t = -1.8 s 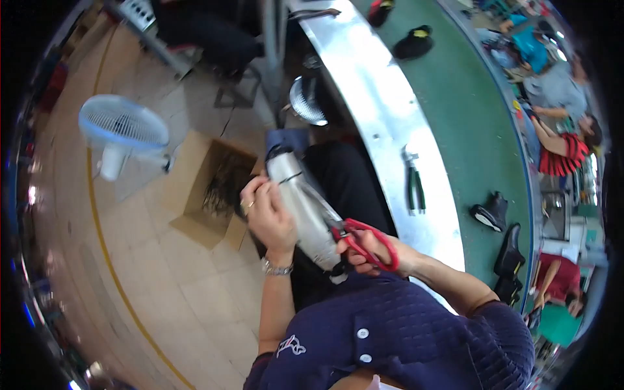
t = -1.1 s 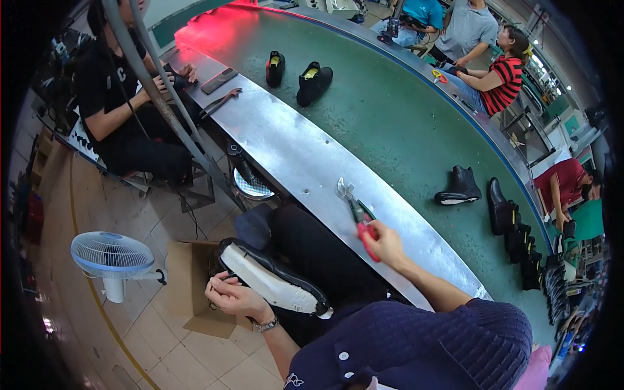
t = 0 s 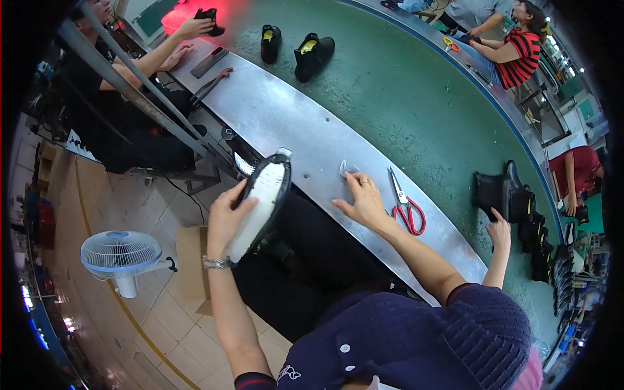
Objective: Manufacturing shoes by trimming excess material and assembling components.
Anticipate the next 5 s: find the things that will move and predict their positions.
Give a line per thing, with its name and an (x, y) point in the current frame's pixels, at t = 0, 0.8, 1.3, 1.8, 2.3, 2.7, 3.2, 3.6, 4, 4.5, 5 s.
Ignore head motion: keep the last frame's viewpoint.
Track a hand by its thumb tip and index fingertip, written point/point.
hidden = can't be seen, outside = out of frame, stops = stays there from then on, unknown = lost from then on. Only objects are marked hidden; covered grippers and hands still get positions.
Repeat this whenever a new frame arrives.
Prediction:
green-handled lasting pliers: (351, 178) (344, 198) (286, 189) (285, 188) (269, 148) (274, 177) (268, 184) (277, 196) (277, 216) (246, 183) (249, 211)
left hand: (258, 202)/(246, 183) (250, 175)/(247, 178) (280, 221)/(235, 191) (282, 222)/(252, 197) (280, 215)/(255, 195) (272, 216)/(255, 197) (276, 216)/(256, 198) (265, 217)/(247, 198) (242, 219)/(229, 201) (272, 227)/(244, 207) (264, 232)/(251, 216)
right hand: (337, 202)/(347, 173) (343, 207)/(333, 183) (291, 202)/(270, 177) (309, 195)/(278, 176) (277, 176)/(260, 148) (286, 183)/(264, 158) (282, 197)/(262, 171) (288, 208)/(268, 180) (282, 233)/(266, 213) (275, 208)/(249, 180) (278, 217)/(245, 192)

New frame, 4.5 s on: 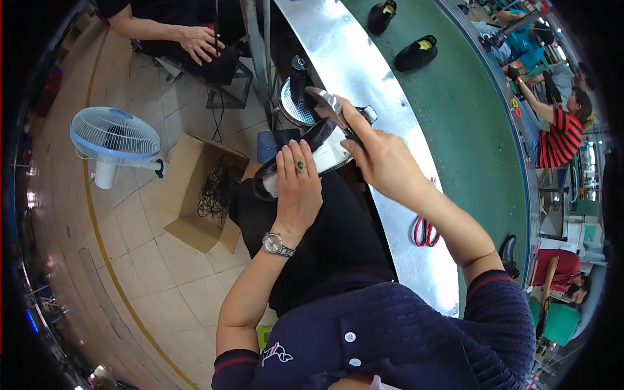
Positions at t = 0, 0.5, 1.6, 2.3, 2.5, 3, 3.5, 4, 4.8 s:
green-handled lasting pliers: (339, 119) (318, 148) (297, 147) (313, 162) (299, 145) (347, 176) (260, 248) (278, 243) (239, 202)
black ankle boot with white insole: (315, 154) (312, 153) (318, 145) (329, 142) (312, 152) (315, 202) (271, 226) (273, 226) (282, 237)
left hand: (313, 175)/(302, 141) (307, 176)/(304, 153) (296, 181)/(288, 154) (292, 189)/(281, 153) (291, 189)/(275, 154) (309, 234)/(263, 196) (251, 246)/(252, 244) (240, 220)/(265, 209) (272, 222)/(268, 193)
right hand: (347, 158)/(338, 117) (338, 168)/(319, 126) (320, 180)/(306, 128) (321, 181)/(311, 132) (314, 179)/(303, 137) (355, 203)/(344, 170) (294, 259)/(267, 239) (309, 250)/(271, 240) (273, 203)/(228, 187)

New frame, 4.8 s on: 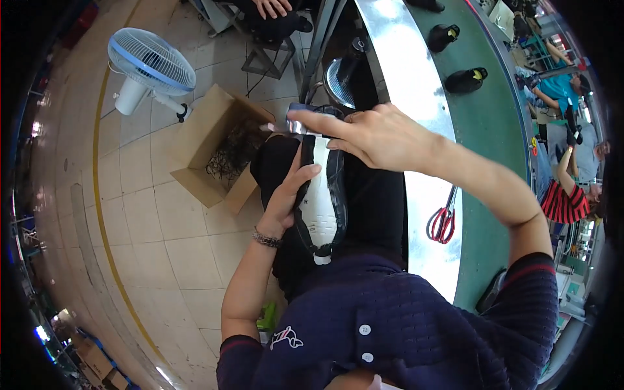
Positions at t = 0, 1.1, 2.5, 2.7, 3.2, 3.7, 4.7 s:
green-handled lasting pliers: (307, 129) (347, 203) (331, 203) (309, 211) (312, 188) (340, 141) hidden
black ankle boot with white insole: (320, 190) (332, 178) (332, 181) (333, 177) (309, 180) (299, 187) (460, 158)
left hand: (320, 168)/(314, 144) (300, 178)/(322, 163) (317, 209)/(313, 181) (311, 209)/(313, 192) (296, 214)/(289, 192) (284, 181)/(280, 164) (423, 165)/(410, 123)
right hand: (338, 142)/(305, 107) (379, 205)/(324, 201) (359, 202)/(309, 185) (355, 207)/(301, 188) (329, 201)/(296, 172) (344, 168)/(340, 127) (458, 188)/(473, 164)

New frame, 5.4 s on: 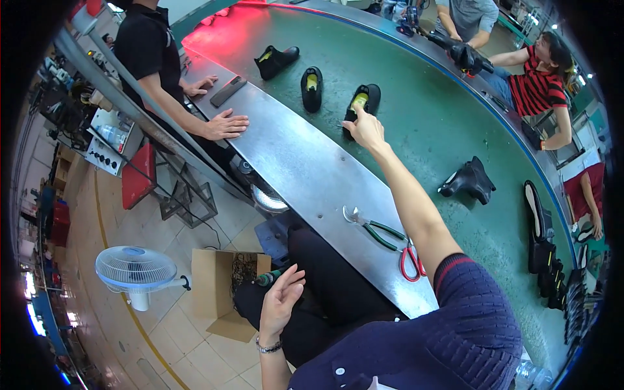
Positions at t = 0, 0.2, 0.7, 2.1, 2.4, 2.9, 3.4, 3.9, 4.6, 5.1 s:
black ankle boot with white insole: (363, 107) (362, 114) (357, 247) (313, 206) (345, 195) (366, 177) (367, 183) (319, 214) (259, 277) (286, 271)
right hand: (345, 124)/(354, 112) (354, 113)/(363, 112) (363, 172)/(371, 194) (339, 250)/(344, 210) (353, 252)/(344, 222) (372, 239)/(370, 212) (370, 238)/(372, 213) (348, 250)/(360, 220) (291, 314)/(285, 272) (309, 314)/(305, 277)

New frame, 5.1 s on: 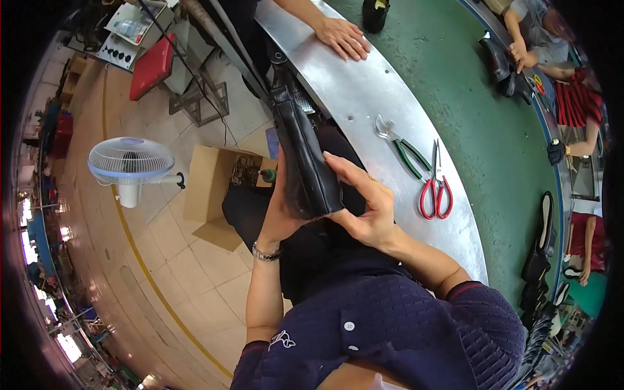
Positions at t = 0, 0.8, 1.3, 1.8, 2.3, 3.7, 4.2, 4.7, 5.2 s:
green-handled lasting pliers: (403, 147) (403, 147) (391, 150) (272, 182) (274, 180) (242, 163) (239, 143) (366, 123) (383, 126)
black ankle boot with white insole: (305, 156) (257, 231) (269, 221) (282, 214) (280, 211) (286, 211) (290, 209) (278, 220) (275, 209)
left hand: (325, 219)/(282, 149) (228, 229)/(241, 221) (256, 204)/(259, 200) (252, 168)/(245, 151) (250, 168)/(250, 155) (252, 166)/(254, 150) (251, 169)/(254, 152) (245, 164)/(245, 149) (239, 180)/(240, 175)
right hand: (323, 211)/(332, 162) (387, 164)/(400, 140) (387, 148)/(388, 139) (284, 192)/(279, 164) (287, 195)/(278, 164) (277, 166)/(245, 139) (277, 175)/(248, 138) (366, 138)/(374, 110) (428, 202)/(442, 191)

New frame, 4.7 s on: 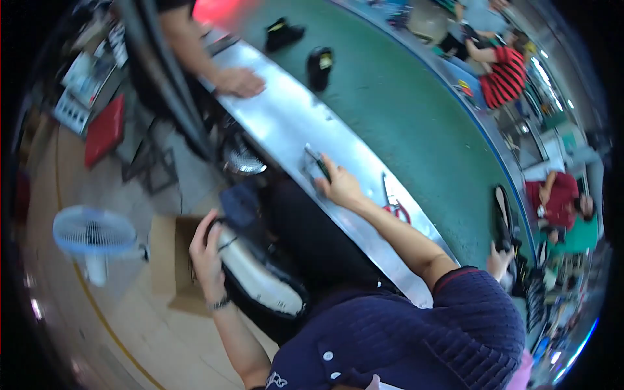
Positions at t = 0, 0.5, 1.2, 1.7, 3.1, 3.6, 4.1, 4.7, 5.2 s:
red-handled scissors: (393, 205) (390, 203) (299, 288) (275, 281) (382, 196) stops
green-handled lasting pliers: (320, 169) (335, 169) (335, 169) (335, 169) (335, 169) (339, 175) (281, 166) (297, 169) (265, 130)
black ankle boot with white insole: (258, 273) (253, 264) (259, 263) (255, 269) (268, 196) (250, 190) (251, 193) (257, 193) (252, 196)
left hand: (217, 225)/(214, 211) (214, 241)/(213, 236) (220, 241)/(219, 239) (222, 250)/(222, 249) (278, 194)/(258, 173) (234, 167)/(231, 159) (279, 200)/(231, 165) (278, 202)/(252, 176) (279, 198)/(255, 175)
right hand: (321, 182)/(324, 156) (388, 225)/(398, 213) (327, 282)/(312, 297) (288, 278)/(305, 295) (334, 186)/(346, 163) (335, 181)/(331, 176) (290, 176)/(264, 158) (307, 178)/(280, 163) (280, 157)/(262, 132)

